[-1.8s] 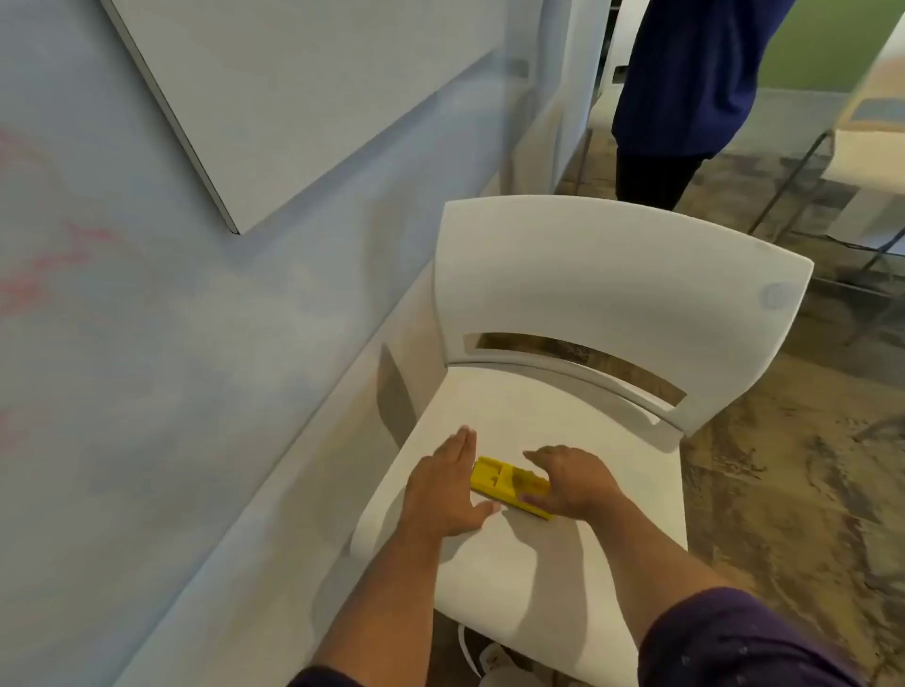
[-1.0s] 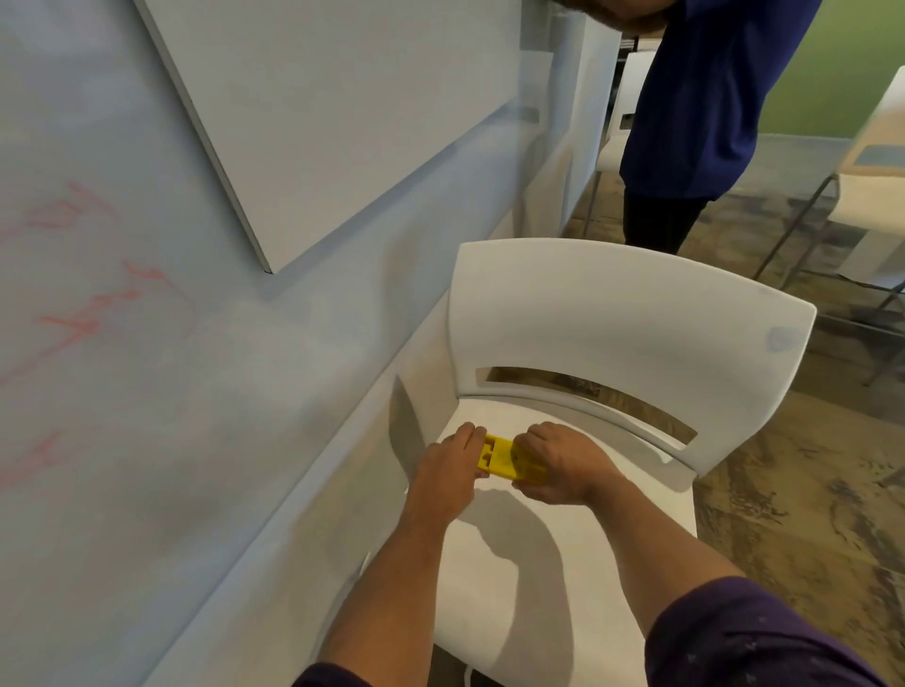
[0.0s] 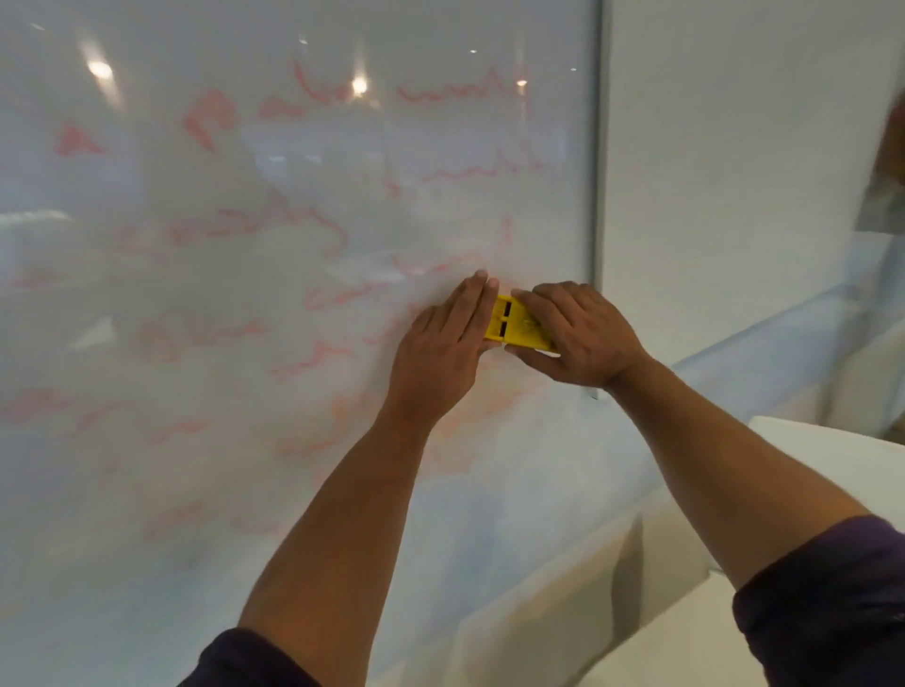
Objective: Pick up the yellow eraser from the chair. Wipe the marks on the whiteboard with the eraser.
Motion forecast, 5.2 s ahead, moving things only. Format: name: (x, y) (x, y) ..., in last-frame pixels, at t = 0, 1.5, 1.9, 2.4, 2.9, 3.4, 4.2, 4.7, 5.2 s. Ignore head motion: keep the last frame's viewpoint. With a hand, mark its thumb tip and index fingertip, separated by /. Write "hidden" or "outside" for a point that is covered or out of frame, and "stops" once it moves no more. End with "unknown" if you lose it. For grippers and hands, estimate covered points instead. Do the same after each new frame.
yellow whiteboard eraser: (515, 322) outside outside outside outside outside outside outside outside
left hand: (492, 330)/(478, 281) outside outside outside outside outside outside outside outside
right hand: (513, 337)/(528, 288) outside outside outside outside outside outside outside (41, 120)/outside

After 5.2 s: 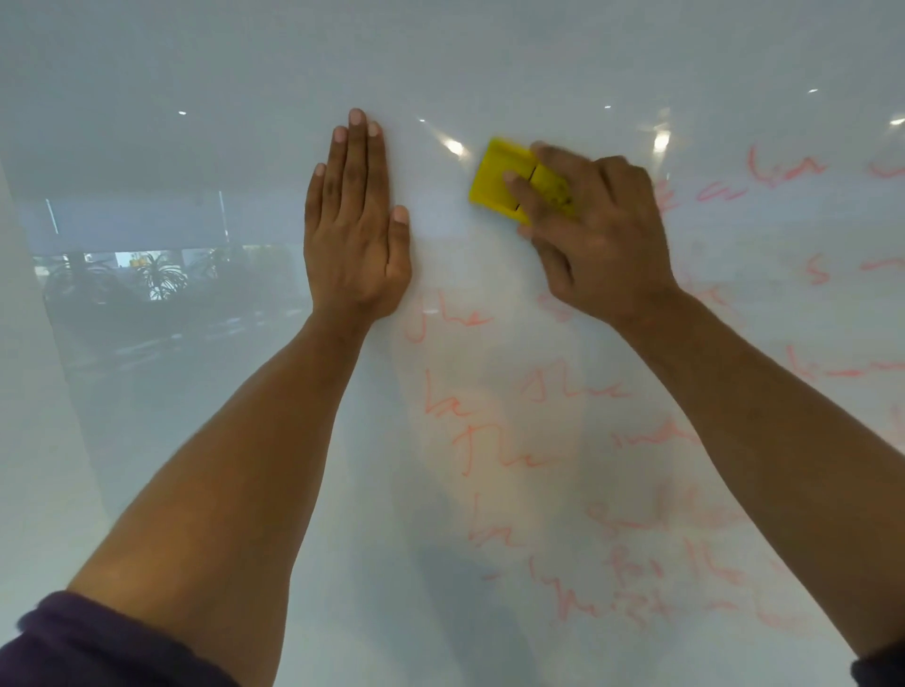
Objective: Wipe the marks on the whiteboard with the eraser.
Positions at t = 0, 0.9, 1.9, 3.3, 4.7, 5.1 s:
yellow whiteboard eraser: (526, 188) (627, 210) (837, 155) outside outside outside
left hand: (389, 201)/(357, 128) (534, 179)/(519, 99) (656, 165)/(655, 77) (820, 175)/(849, 71) outside outside
right hand: (541, 209)/(526, 165) (652, 218)/(649, 170) (799, 200)/(831, 143) outside outside outside

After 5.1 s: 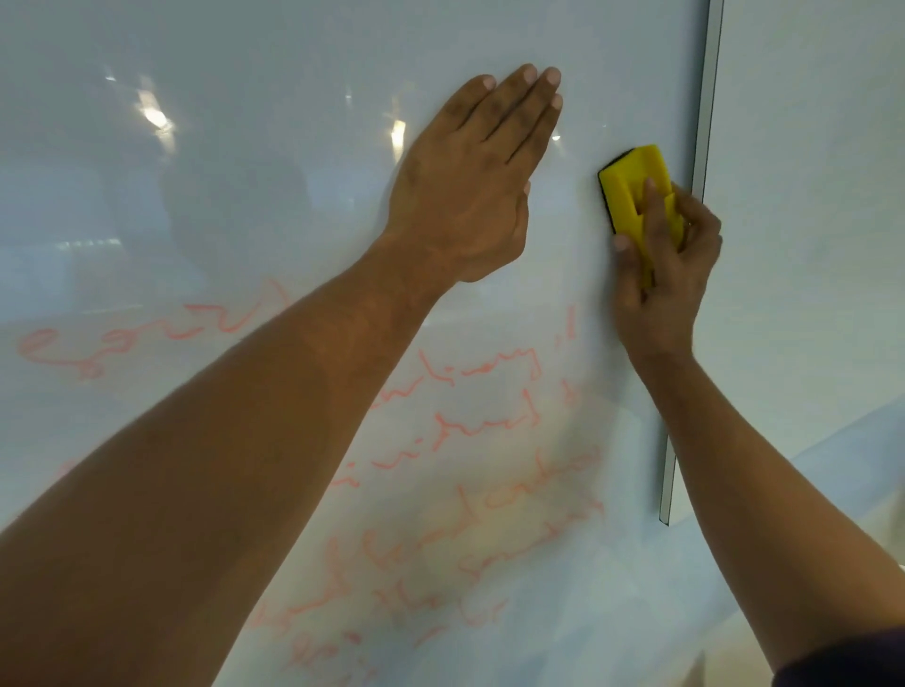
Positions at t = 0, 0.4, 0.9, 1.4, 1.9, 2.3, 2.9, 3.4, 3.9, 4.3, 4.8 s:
yellow whiteboard eraser: (643, 205) (582, 289) (626, 291) (569, 305) (475, 361) (473, 298) (486, 282) (482, 324) (457, 299) (431, 291) (424, 279)
left hand: (526, 165)/(551, 72) (531, 178)/(554, 94) (525, 199)/(557, 123) (501, 201)/(543, 139) (472, 169)/(516, 114) (445, 130)/(481, 60) (411, 155)/(447, 64) (413, 159)/(446, 69) (382, 161)/(424, 82) (360, 168)/(407, 90) (349, 168)/(398, 89)
right hand: (616, 245)/(639, 199) (579, 322)/(586, 278) (609, 311)/(637, 271) (564, 326)/(589, 282) (477, 388)/(474, 338) (470, 327)/(471, 278) (476, 317)/(481, 262) (434, 366)/(449, 309) (439, 332)/(456, 275) (410, 322)/(435, 267) (388, 324)/(402, 264)

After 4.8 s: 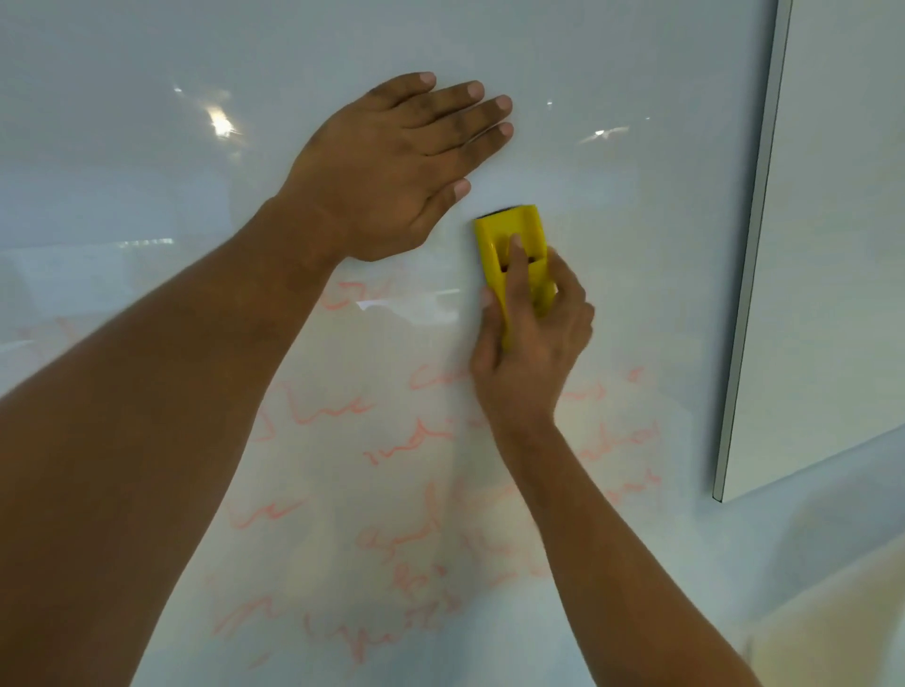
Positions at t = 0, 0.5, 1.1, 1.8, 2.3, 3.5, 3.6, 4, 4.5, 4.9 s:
yellow whiteboard eraser: (516, 263) (448, 288) (413, 299) (423, 279) (406, 288) (295, 311) (233, 363) (262, 310) (160, 386) (142, 347)
left hand: (466, 172)/(505, 106) (461, 171)/(500, 109) (434, 162)/(476, 97) (360, 147)/(400, 77) (352, 147)/(391, 77) (249, 132)/(284, 53) (237, 132)/(269, 52) (213, 133)/(241, 48) (205, 139)/(229, 53) (125, 145)/(149, 54)
right hand: (484, 301)/(498, 251) (452, 315)/(450, 268) (422, 329)/(413, 278) (394, 333)/(380, 279) (391, 323)/(433, 265) (298, 350)/(319, 280) (281, 372)/(274, 301) (271, 346)/(293, 272) (197, 407)/(177, 334) (176, 383)/(166, 309)

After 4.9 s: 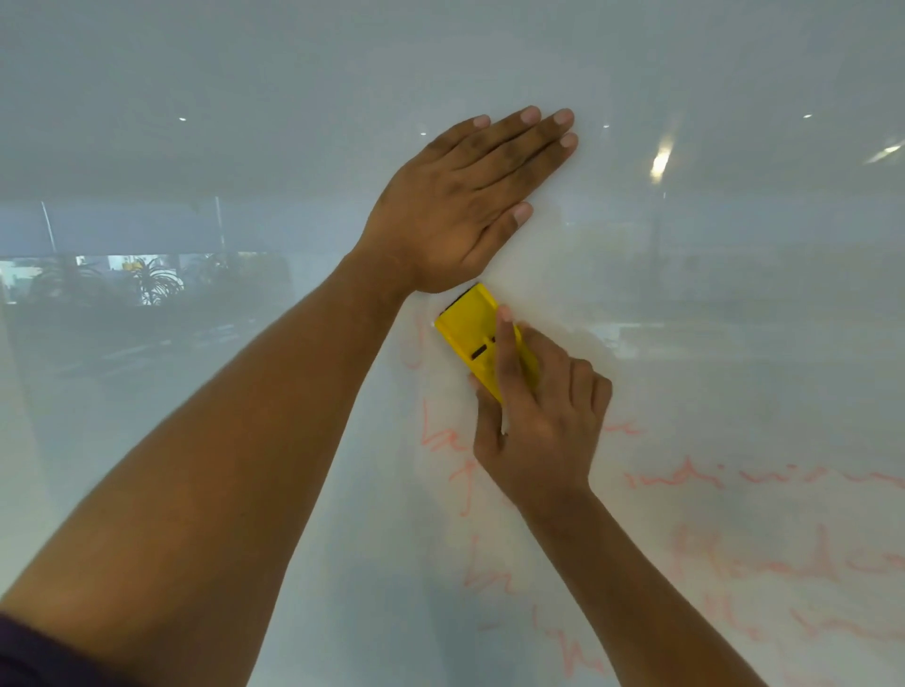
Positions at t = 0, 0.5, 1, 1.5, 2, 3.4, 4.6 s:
yellow whiteboard eraser: (486, 341) (488, 315) (454, 346) (447, 361) (457, 305) (469, 405) (436, 459)
left hand: (520, 190)/(551, 122) (470, 175)/(496, 88) (438, 169)/(452, 91) (409, 202)/(414, 123) (372, 198)/(387, 118) (392, 379)/(368, 314) (392, 421)/(367, 345)
right hand: (497, 373)/(514, 315) (493, 352)/(499, 291) (489, 363)/(447, 318) (481, 366)/(434, 330) (487, 331)/(448, 283) (500, 423)/(463, 380) (447, 473)/(437, 431)

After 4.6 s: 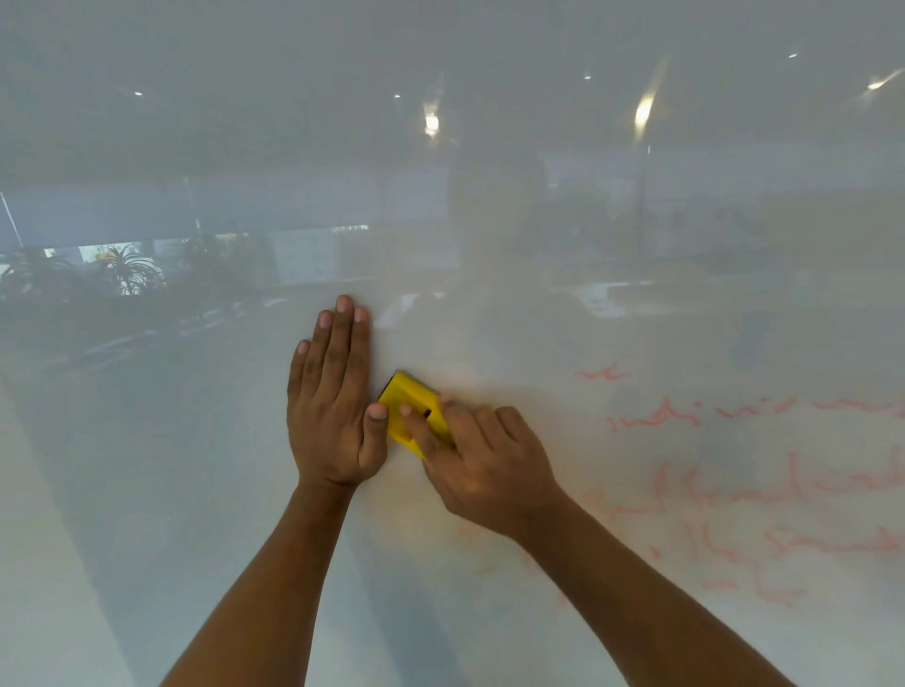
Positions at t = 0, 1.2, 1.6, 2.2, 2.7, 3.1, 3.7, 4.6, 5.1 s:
yellow whiteboard eraser: (423, 418) (471, 395) (465, 418) (479, 434) (610, 381) (581, 420) (619, 409) (794, 403) (801, 423)
left hand: (375, 382)/(345, 311) (370, 376)/(342, 313) (369, 376)/(344, 313) (371, 374)/(344, 314) (463, 389)/(438, 327) (518, 354)/(513, 285) (530, 345)/(526, 279) (648, 347)/(661, 280) (704, 349)/(719, 279)
right hand: (435, 431)/(422, 390) (480, 413)/(474, 371) (480, 439)/(468, 399) (506, 444)/(488, 409) (585, 409)/(606, 373) (596, 428)/(613, 392) (647, 417)/(660, 375) (751, 422)/(788, 384) (808, 436)/(853, 399)

